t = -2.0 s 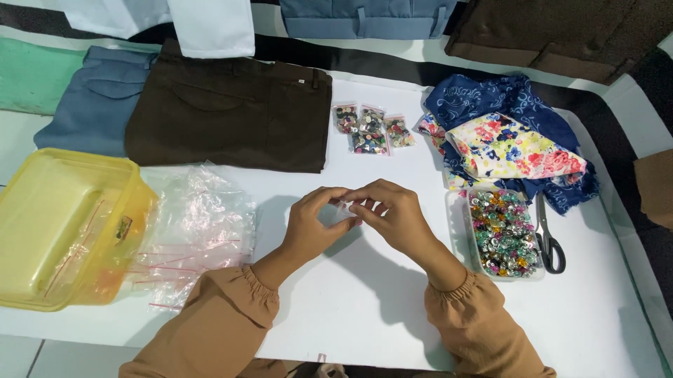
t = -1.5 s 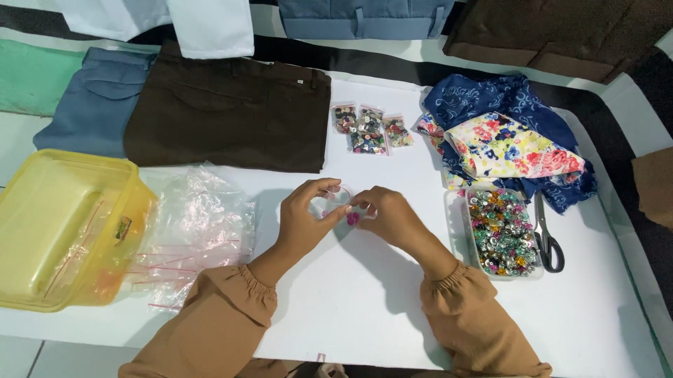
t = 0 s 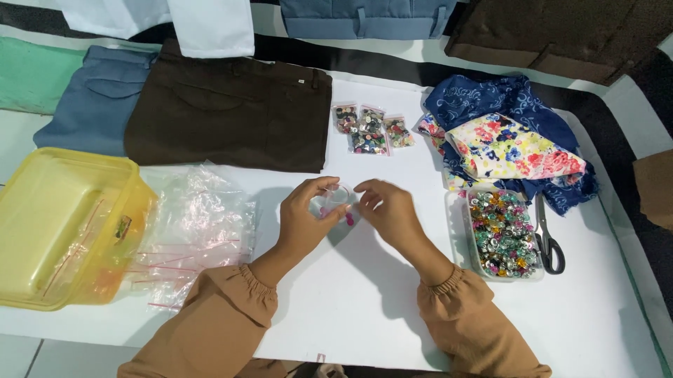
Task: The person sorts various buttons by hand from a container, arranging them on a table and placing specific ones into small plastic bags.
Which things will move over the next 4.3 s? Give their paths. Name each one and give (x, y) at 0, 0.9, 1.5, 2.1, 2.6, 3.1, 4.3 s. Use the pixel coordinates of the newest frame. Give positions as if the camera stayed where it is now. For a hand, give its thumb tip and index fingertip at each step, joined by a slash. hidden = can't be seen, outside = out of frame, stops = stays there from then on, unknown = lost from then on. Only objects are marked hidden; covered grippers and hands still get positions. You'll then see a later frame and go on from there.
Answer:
small clear zip bag for pink buttons: (331, 201) (333, 200) (332, 205) (352, 219) (294, 201) (22, 205) hidden
pink button: (349, 220) (361, 185) hidden hidden hidden hidden hidden
left hand: (347, 207)/(335, 181) (350, 210)/(339, 184) (346, 216)/(342, 184) (345, 198)/(346, 198) (294, 216)/(277, 189) outside (100, 215)/(108, 204)
right hand: (360, 207)/(358, 190) (362, 192)/(362, 179) (339, 215)/(346, 205) (353, 205)/(352, 179) (298, 215)/(299, 206) (58, 216)/(44, 190) (143, 210)/(141, 205)

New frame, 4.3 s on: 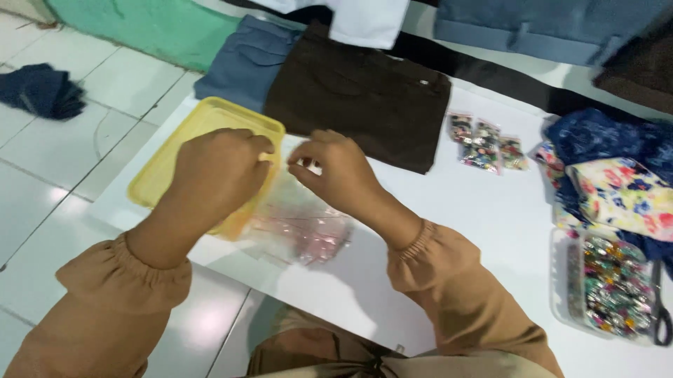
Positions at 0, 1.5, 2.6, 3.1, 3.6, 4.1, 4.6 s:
teal button: hidden hidden hidden (490, 229) (453, 212) (469, 215) (469, 215)
teal button: hidden hidden hidden (511, 235) (457, 213) (477, 218) (477, 218)
left hand: (260, 162)/(263, 155) (611, 271)/(621, 263) (611, 269)/(620, 260) (480, 232)/(484, 224) (447, 215)/(452, 208) (476, 216)/(495, 205) (568, 280)/(579, 271)
right hand: (294, 167)/(293, 162) (628, 283)/(631, 267) (632, 274)/(638, 267) (506, 241)/(512, 228) (460, 218)/(459, 213) (486, 224)/(485, 213) (608, 284)/(604, 269)

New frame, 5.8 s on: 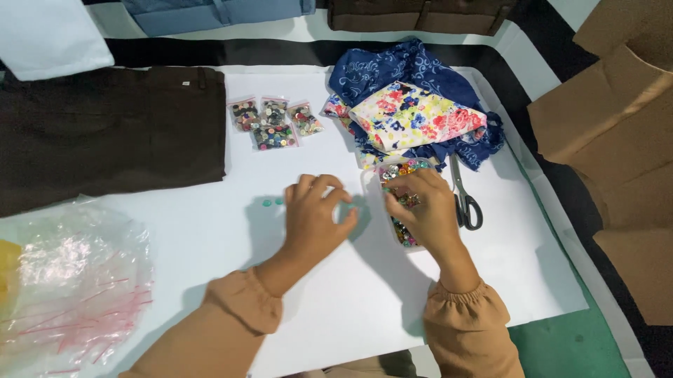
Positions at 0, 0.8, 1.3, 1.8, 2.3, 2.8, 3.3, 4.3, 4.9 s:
teal button: (350, 207) (268, 212) stops
left hand: (350, 212)/(345, 205) (263, 214)/(261, 213) (267, 217)/(262, 209) (367, 206)/(368, 196) (396, 193)/(397, 184) (396, 192)/(400, 185) (401, 185)/(403, 179) (259, 225)/(256, 219) (302, 227)/(303, 216)
right hand: (382, 192)/(386, 186) (285, 213)/(283, 207) (292, 209)/(290, 203) (407, 180)/(401, 172) (412, 195)/(407, 181) (418, 193)/(412, 181) (415, 187)/(413, 179) (284, 221)/(286, 215) (327, 214)/(329, 206)

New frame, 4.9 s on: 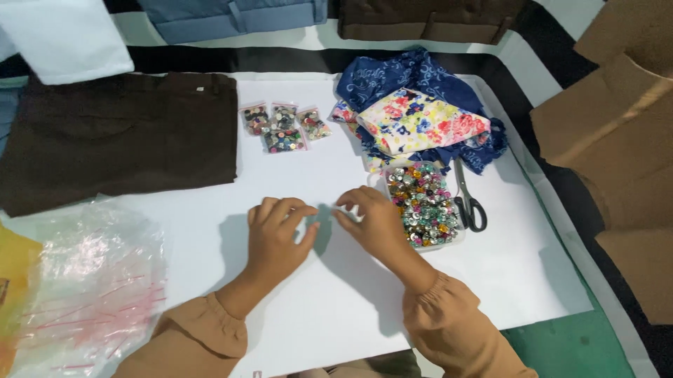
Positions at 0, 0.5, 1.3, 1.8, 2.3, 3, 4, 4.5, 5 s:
teal button: hidden hidden hidden (351, 213) (266, 224) (273, 225) stops
left hand: (313, 225)/(315, 214) (398, 225)/(397, 215) (405, 224)/(402, 218) (350, 220)/(356, 208) (270, 227)/(267, 221) (275, 231)/(270, 218) (187, 250)/(175, 237) (82, 308)/(81, 279) (82, 317)/(73, 292)
right hand: (338, 212)/(339, 205) (430, 217)/(425, 204) (426, 212)/(422, 200) (378, 204)/(379, 192) (300, 225)/(294, 217) (304, 224)/(298, 214) (251, 227)/(244, 224) (100, 310)/(88, 292) (91, 306)/(93, 303)

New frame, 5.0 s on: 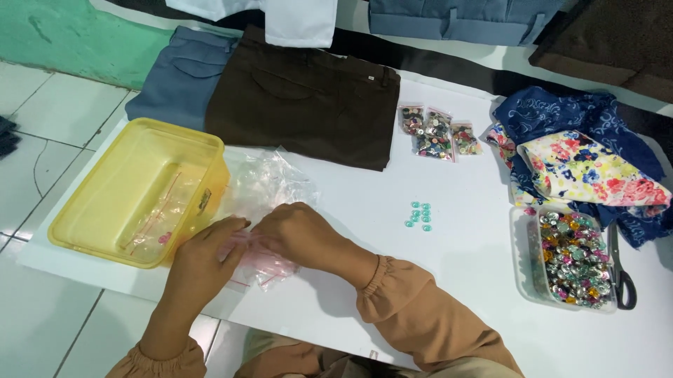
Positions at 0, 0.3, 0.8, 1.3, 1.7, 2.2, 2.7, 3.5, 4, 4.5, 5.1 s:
small clear zip bag for teal buttons: (246, 237) (264, 218) (378, 206) (420, 187) (409, 195) (398, 203) (392, 196) stops
left hand: (241, 244)/(241, 222) (267, 252)/(256, 205) (373, 205)/(372, 201) (407, 188)/(406, 186) (404, 205)/(404, 197) (407, 212)/(410, 185) (404, 202)/(397, 177) (406, 205)/(398, 178) (407, 206)/(400, 179) stops
right hand: (257, 239)/(256, 238) (281, 212)/(277, 206) (384, 205)/(384, 171) (434, 187)/(436, 168) (421, 195)/(413, 187) (411, 206)/(409, 195) (425, 204)/(419, 200) (421, 204)/(412, 197) (426, 188)/(423, 176) (429, 191)/(426, 181) (426, 213)/(419, 209)

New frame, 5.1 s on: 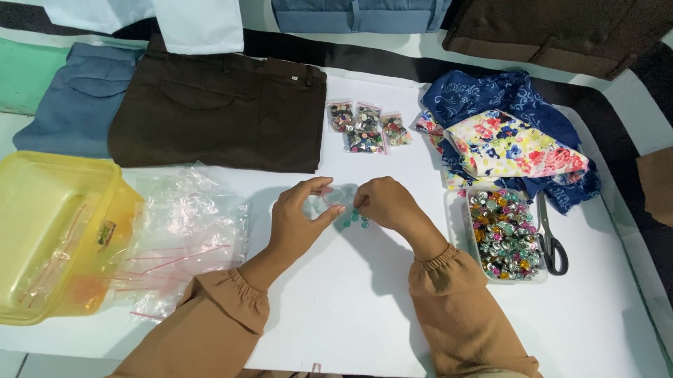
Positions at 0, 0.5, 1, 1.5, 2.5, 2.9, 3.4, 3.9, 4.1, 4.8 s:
left hand: (341, 209)/(330, 181) (342, 209)/(329, 182) (339, 210)/(329, 183) (341, 210)/(329, 182) (336, 205)/(322, 176) (344, 210)/(328, 184) (341, 208)/(327, 180) (342, 207)/(328, 178) (341, 208)/(327, 179) (349, 216)/(343, 188)
right hand: (365, 210)/(357, 206) (364, 212)/(354, 204) (354, 190)/(351, 177) (360, 214)/(349, 207) (355, 204)/(348, 192) (339, 199)/(336, 179) (375, 220)/(363, 214) (369, 227)/(361, 223) (370, 226)/(361, 221) (364, 201)/(351, 192)

